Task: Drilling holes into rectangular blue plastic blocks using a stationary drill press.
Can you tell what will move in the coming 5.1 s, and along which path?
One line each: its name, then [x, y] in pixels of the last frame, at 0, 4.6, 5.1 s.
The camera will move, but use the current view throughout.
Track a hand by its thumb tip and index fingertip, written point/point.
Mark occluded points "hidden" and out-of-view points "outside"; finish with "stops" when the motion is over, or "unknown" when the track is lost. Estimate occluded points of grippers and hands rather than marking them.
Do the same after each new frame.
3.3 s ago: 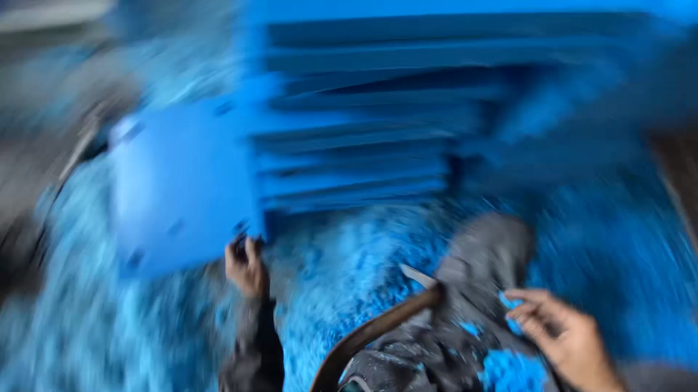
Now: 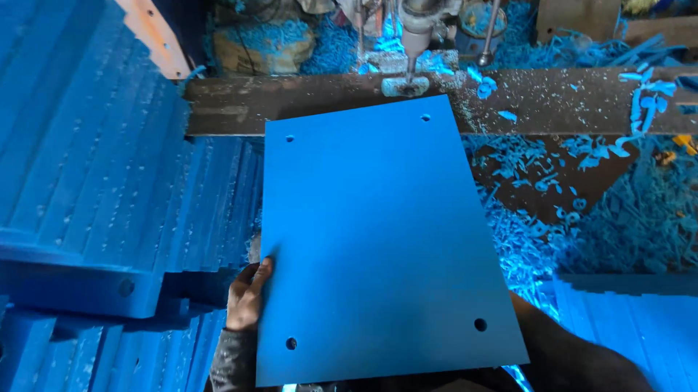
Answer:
blue plastic block with corner holes: [380, 242] [361, 187] [358, 189]
left hand: [266, 270]/[271, 263] [357, 78]/[354, 81] [356, 74]/[348, 83]

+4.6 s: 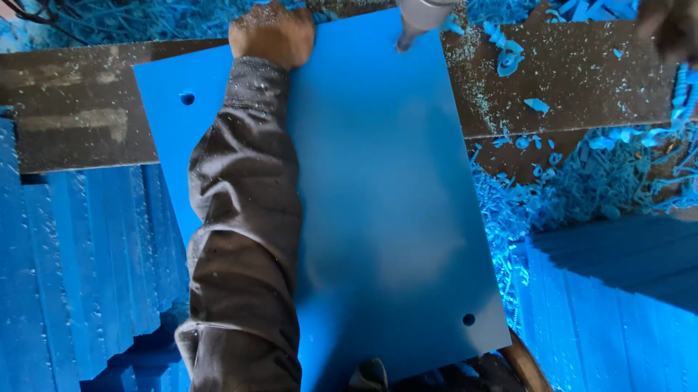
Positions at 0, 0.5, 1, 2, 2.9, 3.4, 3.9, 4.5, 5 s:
left hand: [296, 19]/[291, 23] [293, 8]/[281, 21] [293, 5]/[277, 24] [293, 13]/[283, 21] stops

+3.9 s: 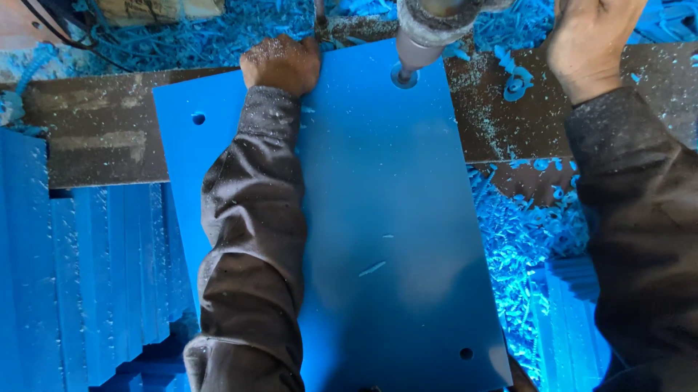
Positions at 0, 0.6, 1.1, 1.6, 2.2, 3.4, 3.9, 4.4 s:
left hand: [307, 38]/[291, 53] [308, 36]/[294, 55] [307, 37]/[296, 58] [309, 45]/[300, 62] [314, 48]/[304, 67] [313, 52]/[304, 71] [313, 48]/[302, 67] [312, 43]/[297, 60]
right hand: outside/[579, 23] outside outside outside outside outside outside unknown

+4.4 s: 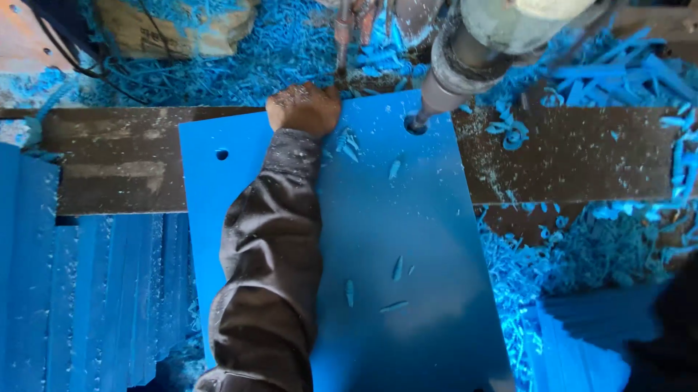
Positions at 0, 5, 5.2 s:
drill press feed handle: [583, 30] [686, 103] [678, 97]
left hand: [327, 85]/[312, 99] [335, 98]/[319, 100] [333, 99]/[325, 99]

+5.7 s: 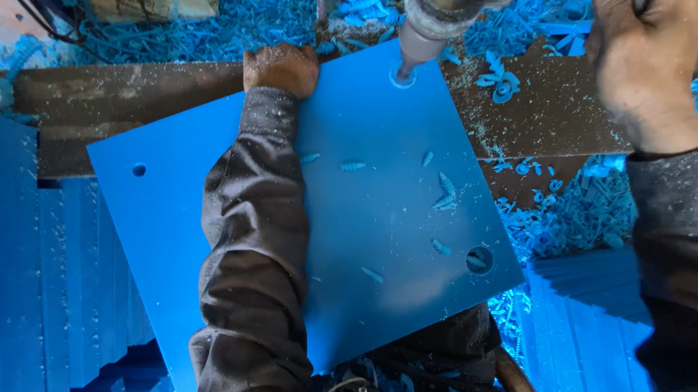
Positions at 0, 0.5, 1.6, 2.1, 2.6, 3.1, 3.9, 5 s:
blue plastic block with corner holes: [309, 216] [307, 219] [310, 220] [309, 223] [308, 221] [309, 233] [311, 235] [317, 246]
drill press feed handle: [639, 7] [624, 10] outside outside outside outside outside outside
left hand: [307, 47]/[293, 63] [307, 59]/[298, 57] [309, 55]/[294, 69] [310, 52]/[294, 66] [312, 52]/[295, 65] [312, 61]/[296, 74] [312, 68]/[298, 76] [311, 72]/[292, 82]
right hand: outside/[600, 49] outside/[601, 40] outside/[589, 5] outside/[590, 4] outside/[586, 1] outside/[580, 6] outside outside

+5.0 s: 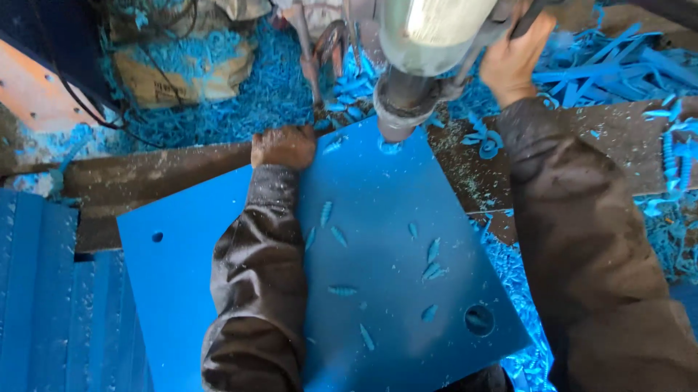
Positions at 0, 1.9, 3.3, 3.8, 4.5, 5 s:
blue plastic block with corner holes: [318, 283] [308, 282] [305, 284] [303, 287] [307, 275] [304, 279]
drill press feed handle: [528, 20] hidden [468, 72] stops
right hand: [507, 16]/[509, 6] [368, 168]/[346, 166] [357, 157]/[353, 117] [373, 171]/[364, 131] [381, 148]/[399, 144] [488, 168]/[527, 131]

